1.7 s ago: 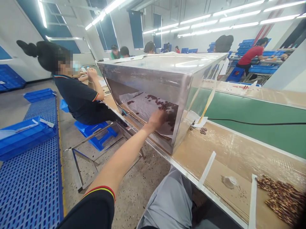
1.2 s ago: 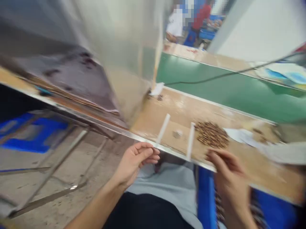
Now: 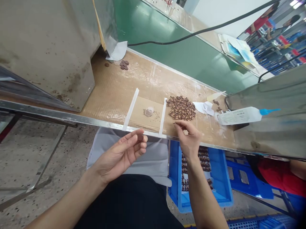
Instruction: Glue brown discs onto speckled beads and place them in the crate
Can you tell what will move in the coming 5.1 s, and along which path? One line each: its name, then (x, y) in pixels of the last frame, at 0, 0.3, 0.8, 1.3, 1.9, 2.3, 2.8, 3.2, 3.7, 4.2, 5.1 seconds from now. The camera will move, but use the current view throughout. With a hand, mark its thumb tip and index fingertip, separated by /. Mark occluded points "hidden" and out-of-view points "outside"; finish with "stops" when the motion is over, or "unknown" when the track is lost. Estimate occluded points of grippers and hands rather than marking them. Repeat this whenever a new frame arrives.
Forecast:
brown oval disc: (141, 135) hidden hidden hidden hidden hidden hidden hidden (135, 127) (138, 130) (140, 132)
brown and gold speckled bead: (174, 123) (164, 117) (150, 109) (149, 111) (149, 110) (149, 108) (147, 106) (147, 107) (144, 123) (143, 126) (142, 129)
left hand: (139, 138)/(142, 132) (138, 131)/(139, 127) (132, 121)/(134, 119) (132, 121)/(134, 119) (132, 122)/(133, 119) (132, 123)/(133, 119) (133, 122)/(134, 119) (133, 122)/(134, 119) (134, 127)/(135, 122) (138, 130)/(135, 127) (141, 131)/(137, 129)
right hand: (176, 125)/(175, 123) (169, 117)/(166, 116) (156, 108)/(149, 109) (155, 109)/(149, 111) (154, 108)/(148, 111) (156, 106)/(150, 107) (153, 105)/(148, 106) (154, 106)/(147, 108) (149, 123)/(148, 121) (147, 126)/(147, 124) (149, 129)/(145, 128)

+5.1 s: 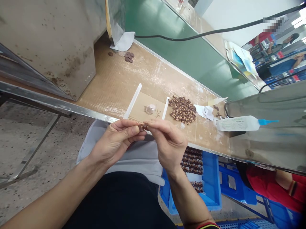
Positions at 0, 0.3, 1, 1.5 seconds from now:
brown oval disc: (141, 128) (141, 129) (150, 128) (196, 129)
brown and gold speckled bead: (144, 127) (145, 128) (153, 128) (198, 130)
left hand: (142, 128)/(138, 126) (144, 129)/(140, 126) (150, 128)/(146, 126) (159, 126)/(157, 125)
right hand: (151, 127)/(148, 126) (152, 129)/(149, 127) (157, 130)/(155, 128) (201, 132)/(197, 128)

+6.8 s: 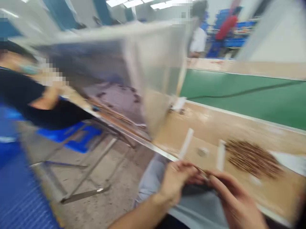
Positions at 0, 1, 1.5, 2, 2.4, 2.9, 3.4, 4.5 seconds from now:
brown oval disc: hidden (196, 164) (199, 169) (192, 157) (187, 150) hidden hidden (193, 154)
brown and gold speckled bead: (204, 175) (199, 164) (202, 168) (205, 172) (230, 167) (207, 147) (204, 148) (208, 153)
left hand: (202, 171)/(198, 170) (197, 164)/(194, 164) (201, 174)/(200, 165) (202, 176)/(203, 172) (190, 151)/(187, 146) (187, 149)/(185, 145) (187, 149)/(186, 144) (194, 155)/(192, 150)
right hand: (206, 175)/(205, 173) (202, 165)/(203, 164) (206, 167)/(202, 168) (207, 169)/(202, 169) (236, 169)/(234, 166) (212, 147)/(206, 146) (210, 147)/(204, 147) (214, 155)/(211, 152)

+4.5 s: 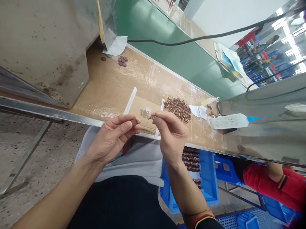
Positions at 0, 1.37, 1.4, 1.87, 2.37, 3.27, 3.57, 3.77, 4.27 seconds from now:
brown oval disc: (134, 122) (137, 126) (137, 126) (137, 127) (142, 129) (188, 132) (188, 132) (188, 132) hidden
brown and gold speckled bead: (150, 118) (142, 124) (142, 124) (142, 127) (145, 128) (190, 132) (190, 133) (189, 133) (192, 145)
left hand: (134, 123)/(133, 117) (137, 125)/(134, 121) (137, 125)/(134, 121) (139, 126)/(136, 124) (142, 127)/(138, 126) (144, 122)/(144, 121) (144, 122)/(144, 121) (147, 122)/(146, 121) (172, 154)/(172, 154)
right hand: (156, 118)/(154, 116) (147, 126)/(145, 124) (147, 126)/(145, 124) (147, 129)/(145, 127) (150, 130)/(146, 129) (193, 134)/(189, 132) (193, 135)/(189, 132) (192, 135)/(189, 132) (194, 146)/(194, 146)

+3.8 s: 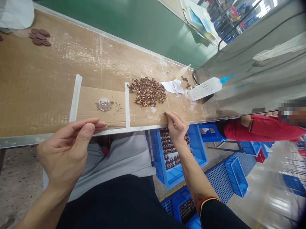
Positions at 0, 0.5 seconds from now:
brown and gold speckled bead: (166, 114) (162, 129)
left hand: (96, 120)/(98, 118) (140, 148)/(141, 147)
right hand: (169, 115)/(165, 113) (165, 130)/(164, 130)

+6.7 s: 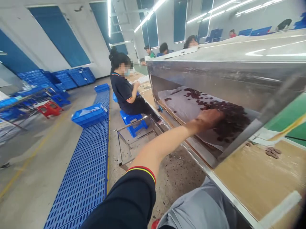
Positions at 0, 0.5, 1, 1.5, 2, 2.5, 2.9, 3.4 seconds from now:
left hand: (221, 124)/(219, 120) (220, 123)/(222, 124) (201, 141)/(200, 138) outside outside outside outside outside

